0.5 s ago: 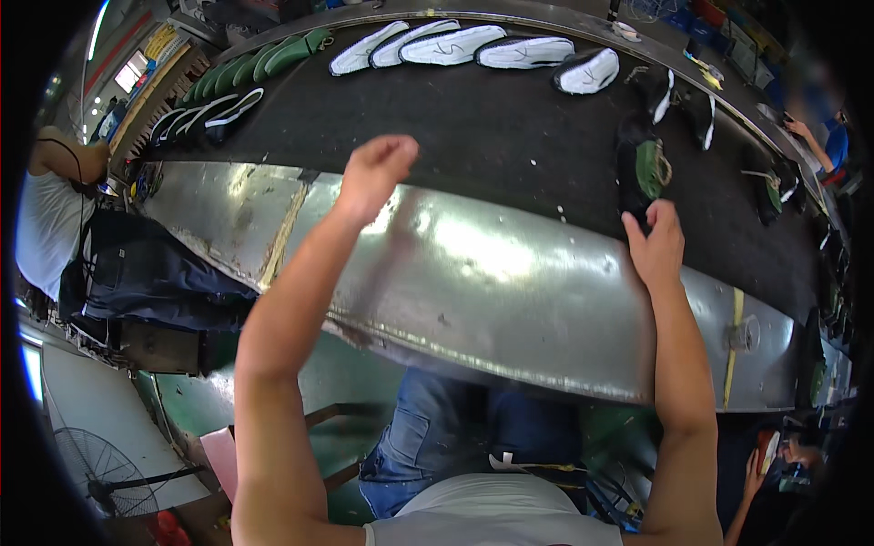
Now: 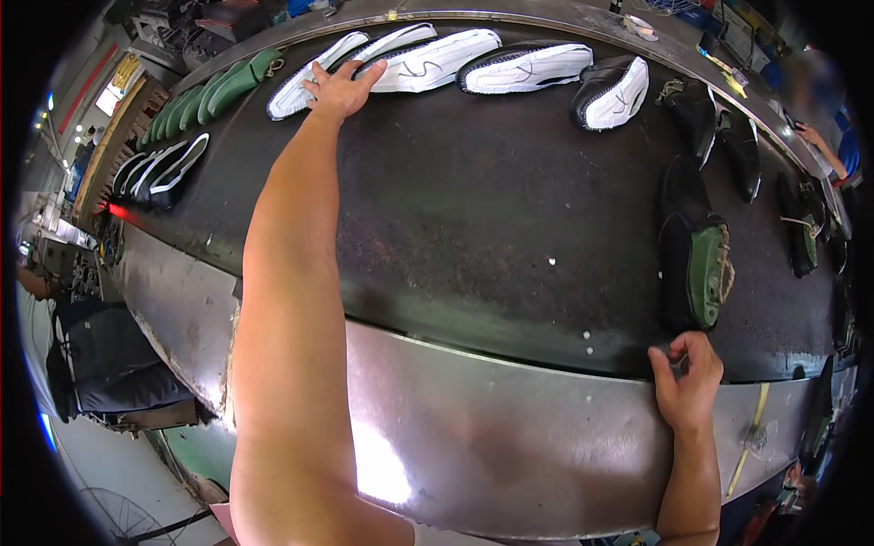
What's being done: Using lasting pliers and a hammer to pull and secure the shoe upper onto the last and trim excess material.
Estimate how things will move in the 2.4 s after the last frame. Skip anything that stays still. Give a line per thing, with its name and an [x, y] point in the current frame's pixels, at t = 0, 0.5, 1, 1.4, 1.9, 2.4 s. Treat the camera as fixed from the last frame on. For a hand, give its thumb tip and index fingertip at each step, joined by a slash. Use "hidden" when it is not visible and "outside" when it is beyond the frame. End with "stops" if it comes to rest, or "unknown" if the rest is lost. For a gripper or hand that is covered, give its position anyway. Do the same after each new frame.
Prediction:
black shoe on last with white insole: [430, 63] [420, 79] [361, 525] [363, 443] outside outside
black shoe on last with white insole: [391, 42] [366, 69] [275, 373] [279, 324] stops
left hand: [382, 64]/[350, 60] [394, 108]/[351, 108] [315, 495]/[267, 454] [419, 390]/[374, 307] outside/[467, 526] outside/[497, 541]
right hand: [655, 353]/[675, 352] [645, 337]/[662, 327] [632, 358]/[650, 346] outside outside outside

